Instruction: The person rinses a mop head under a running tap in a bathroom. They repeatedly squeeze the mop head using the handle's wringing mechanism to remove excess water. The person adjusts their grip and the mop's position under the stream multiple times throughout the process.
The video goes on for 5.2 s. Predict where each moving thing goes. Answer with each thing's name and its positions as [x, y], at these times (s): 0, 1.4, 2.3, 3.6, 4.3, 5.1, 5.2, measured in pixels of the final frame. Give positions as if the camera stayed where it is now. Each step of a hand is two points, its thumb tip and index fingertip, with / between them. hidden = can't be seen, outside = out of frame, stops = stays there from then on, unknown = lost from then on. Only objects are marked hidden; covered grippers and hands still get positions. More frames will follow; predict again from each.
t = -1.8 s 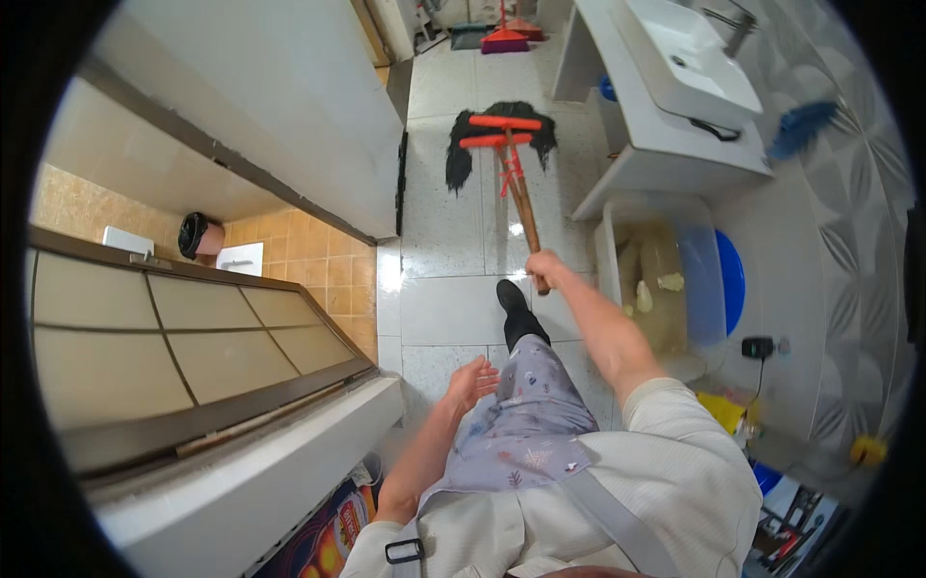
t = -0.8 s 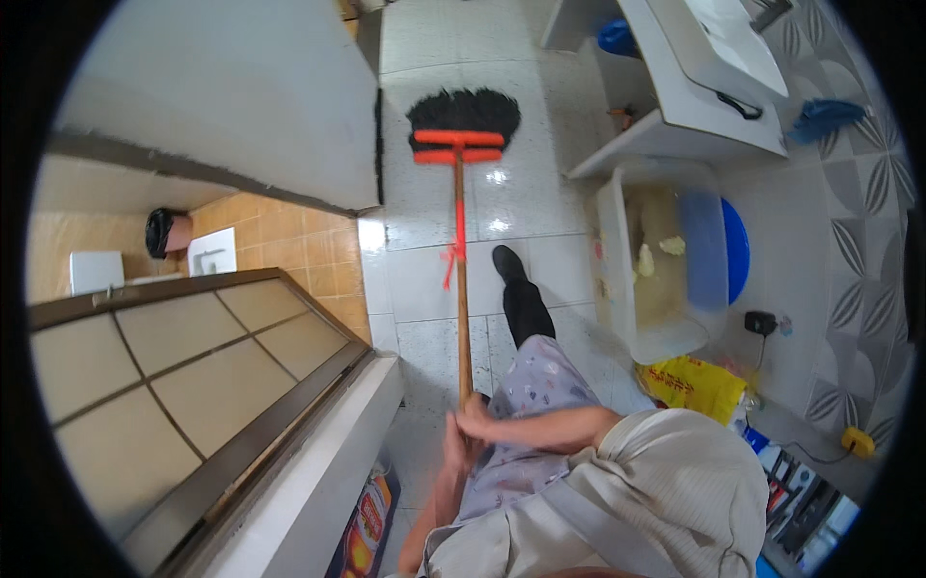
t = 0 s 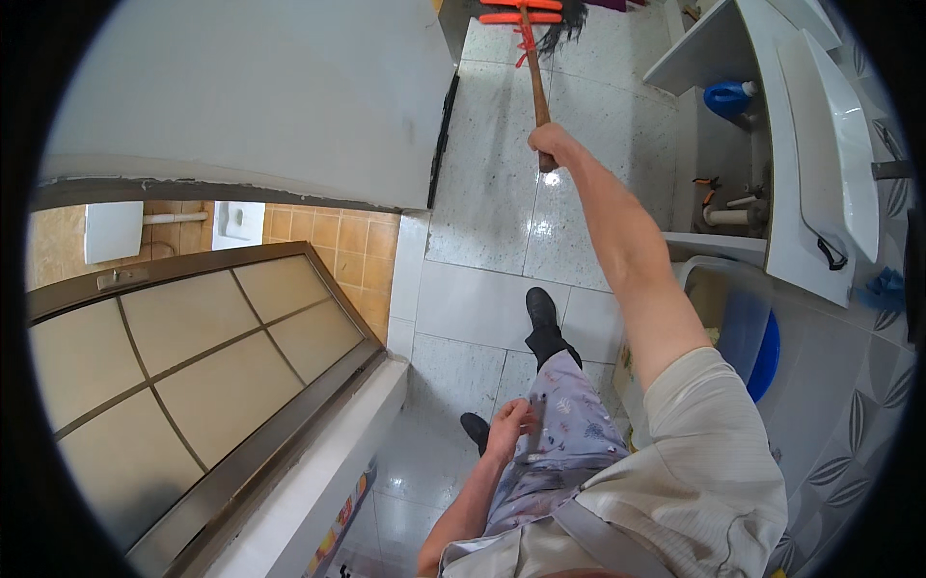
wooden-handled mop with orange head and black strings: [531, 51] [552, 501] outside [540, 565] [501, 486] [400, 371] [401, 364]
wooden-handled mop with orange head and black strings: [525, 58] [549, 503] outside [539, 566] [502, 489] [407, 380] [408, 373]
metal-framed frosted glass door: [195, 368] [195, 368] [195, 368] [195, 368] [195, 368] [169, 375] [167, 360]
left hand: [522, 402]/[528, 404] [507, 548]/[509, 548] outside outside [542, 546]/[545, 535] [238, 426]/[232, 414] [206, 406]/[202, 399]
right hand: [532, 146]/[533, 154] [567, 553]/[573, 547] outside outside [575, 517]/[580, 513] [544, 440]/[550, 427] [548, 441]/[554, 426]

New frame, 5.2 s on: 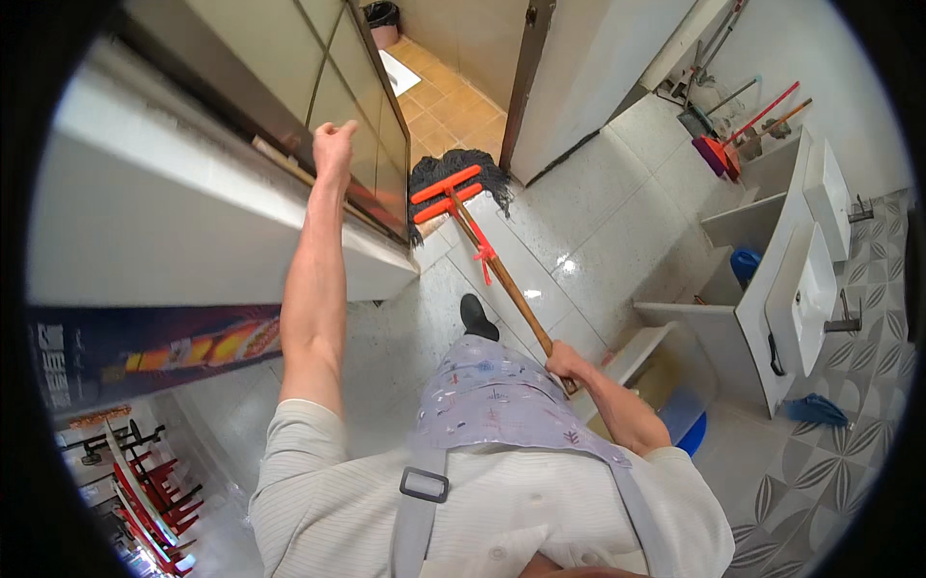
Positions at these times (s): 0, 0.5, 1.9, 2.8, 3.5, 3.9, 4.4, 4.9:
wooden-handled mop with orange head and black strings: [480, 238] [461, 176] [385, 83] [379, 88] [380, 80] [366, 66] [393, 80] [386, 96]
wooden-handled mop with orange head and black strings: [479, 249] [460, 186] [385, 88] [380, 92] [381, 84] [368, 71] [391, 84] [387, 101]
metal-framed frosted glass door: [311, 79] [279, 71] [267, 123] [280, 137] stops
left hand: [353, 120]/[334, 120] [331, 106]/[305, 119] [326, 111]/[309, 120] [320, 89]/[321, 100] [390, 67]/[381, 81] [390, 75]/[379, 84] [381, 99]/[378, 104] [390, 140]/[379, 145]
right hand: [548, 362]/[554, 355] [527, 286]/[540, 277] [388, 127]/[393, 133] [368, 108]/[372, 112] [387, 112]/[388, 112] [375, 91]/[376, 96] [395, 113]/[396, 112] [387, 133]/[388, 132]

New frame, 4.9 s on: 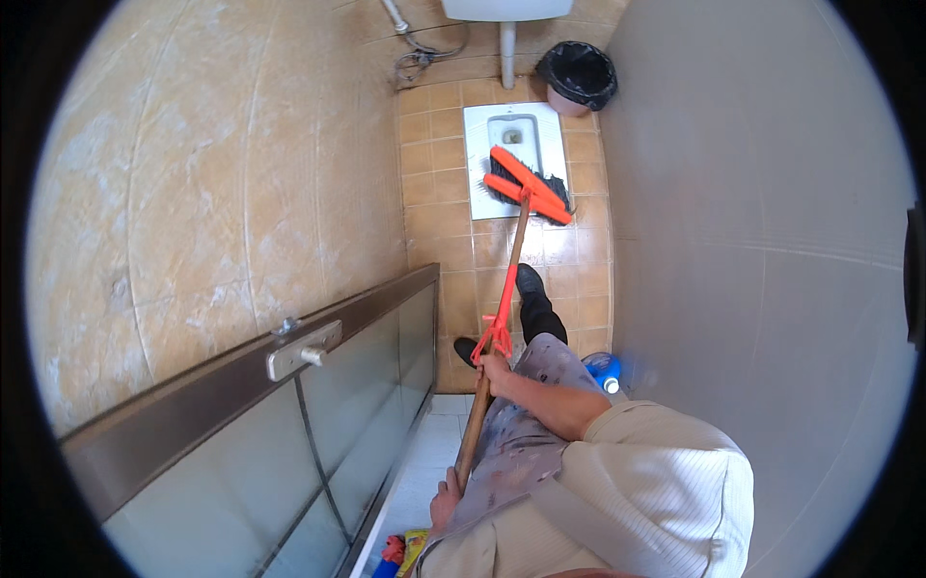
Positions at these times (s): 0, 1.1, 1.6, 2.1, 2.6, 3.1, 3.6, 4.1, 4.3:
wooden-handled mop with orange head and black strings: [514, 267] [486, 270] [530, 246] [543, 260] [474, 243] [461, 187] [435, 195] [402, 176] [398, 152]
wooden-handled mop with orange head and black strings: [509, 285] [497, 261] [540, 245] [536, 268] [463, 247] [454, 202] [432, 206] [412, 194] [407, 164]
left hand: [466, 488]/[451, 469] [490, 490]/[490, 476] [497, 480]/[505, 456] [462, 462]/[451, 429] [426, 478]/[404, 443] [452, 465]/[427, 442] [469, 349]/[467, 342] [408, 263]/[437, 253] [401, 237]/[429, 226]
right hand: [476, 361]/[479, 361] [476, 338]/[478, 330] [513, 315]/[519, 311] [512, 316]/[509, 316] [443, 301]/[448, 304] [437, 268]/[437, 271] [434, 296]/[442, 305] [401, 85]/[417, 93] [367, 21]/[384, 22]

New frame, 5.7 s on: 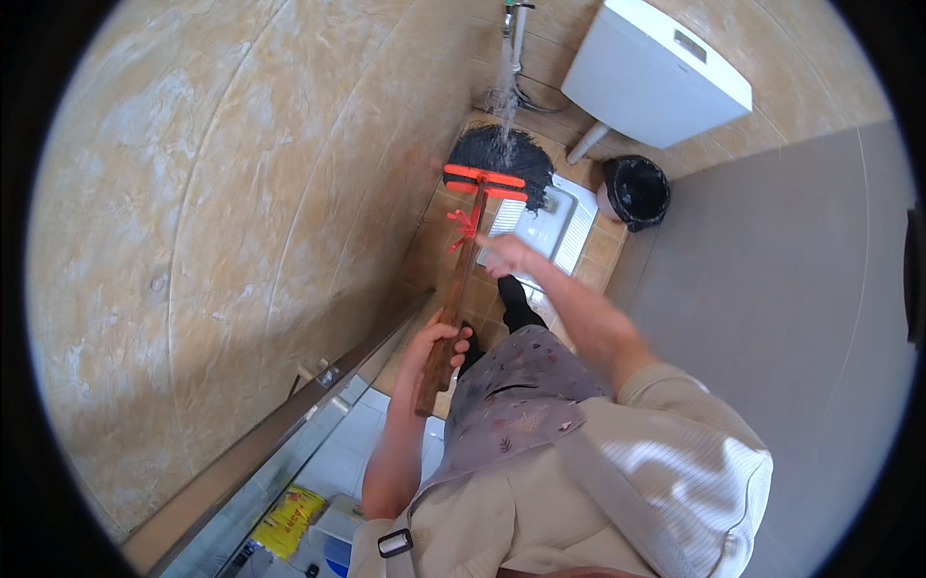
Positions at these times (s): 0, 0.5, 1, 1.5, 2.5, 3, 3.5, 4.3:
wooden-handled mop with orange head and black strings: [472, 228] [479, 267] [531, 263] [577, 279] [561, 281] [554, 274] [542, 270] [499, 285]
wooden-handled mop with orange head and black strings: [472, 246] [472, 275] [477, 292] [491, 285] [490, 292] [486, 290] [490, 286] [476, 281]
left hand: [454, 330]/[460, 306] [478, 361]/[475, 349] [470, 374]/[461, 381] [481, 366]/[473, 372] [487, 375]/[479, 382] [485, 374]/[478, 383] [492, 346]/[493, 353] [472, 370]/[488, 357]
right hand: [483, 237]/[488, 248] [473, 312]/[473, 318] [554, 317]/[557, 321] [591, 337]/[595, 345] [581, 344]/[586, 348] [575, 349]/[580, 346] [551, 324]/[556, 331] [470, 320]/[469, 331]

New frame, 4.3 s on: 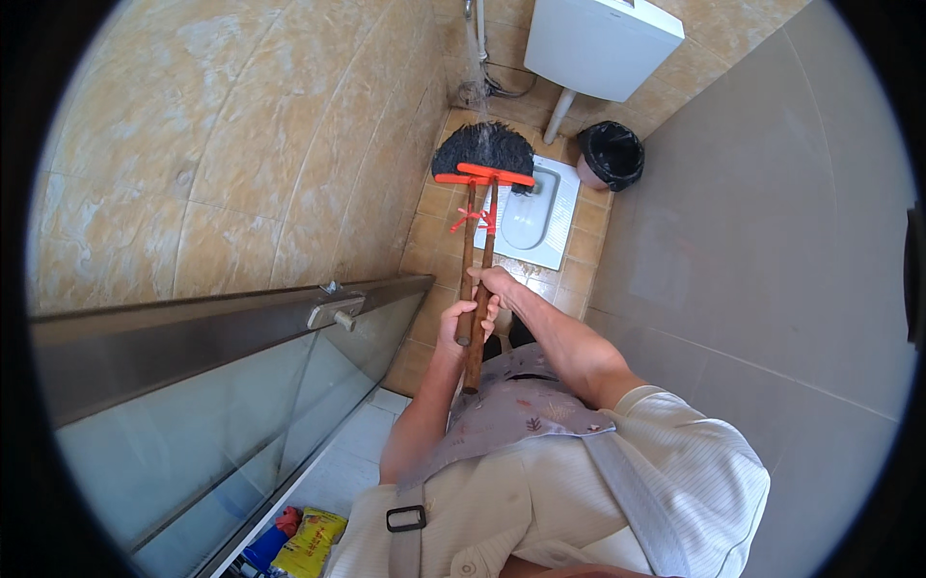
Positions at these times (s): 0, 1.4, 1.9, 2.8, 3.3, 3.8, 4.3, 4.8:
wooden-handled mop with orange head and black strings: [492, 224] [518, 176] [492, 224] [492, 227] [494, 225] [523, 227] [502, 222] [479, 202]
wooden-handled mop with orange head and black strings: [470, 223] [512, 174] [485, 230] [483, 231] [486, 228] [514, 226] [496, 231] [474, 214]
left hand: [475, 304]/[490, 291] [443, 360]/[435, 285] [481, 338]/[461, 297] [488, 310]/[500, 313] [492, 293]/[501, 293] [531, 323]/[530, 310] [473, 313]/[480, 314] [457, 316]/[462, 320]
right hand: [468, 268]/[469, 282] [444, 212]/[444, 216] [456, 266]/[453, 273] [470, 258]/[466, 264] [477, 246]/[470, 257] [508, 255]/[499, 264] [472, 242]/[469, 251] [446, 246]/[443, 252]

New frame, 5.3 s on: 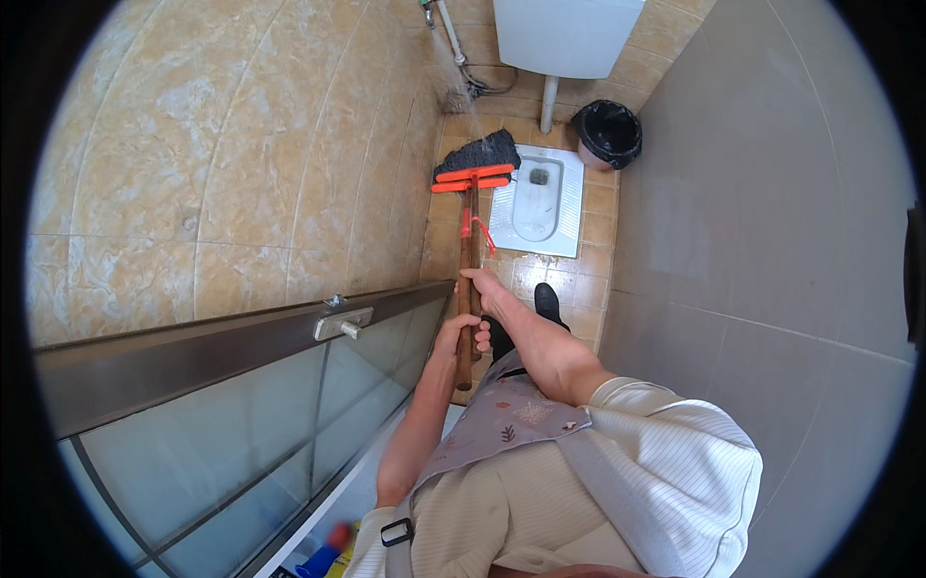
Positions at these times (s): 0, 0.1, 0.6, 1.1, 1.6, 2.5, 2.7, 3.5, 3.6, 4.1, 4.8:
wooden-handled mop with orange head and black strings: [467, 224] [466, 224] [471, 219] [468, 201] [470, 209] [457, 231] [458, 224] [472, 210] [470, 210] [473, 210] [488, 220]
wooden-handled mop with orange head and black strings: [476, 231] [475, 231] [481, 227] [477, 209] [473, 220] [465, 239] [466, 231] [480, 218] [478, 218] [481, 218] [478, 227]
left hand: [475, 319]/[481, 319] [475, 314]/[482, 314] [488, 293]/[494, 295] [484, 258]/[489, 265] [474, 290]/[482, 290] [460, 321]/[469, 321] [467, 306]/[476, 306] [486, 285]/[492, 287] [486, 286]/[492, 289] [494, 293]/[500, 298] [514, 320]/[511, 321]
right hand: [462, 269]/[458, 277] [461, 265]/[457, 275] [470, 249]/[464, 265] [470, 237]/[475, 254] [461, 264]/[463, 280] [443, 294]/[449, 304] [446, 279]/[452, 287] [463, 259]/[471, 270] [463, 259]/[472, 271] [470, 267]/[476, 278] [478, 284]/[483, 286]

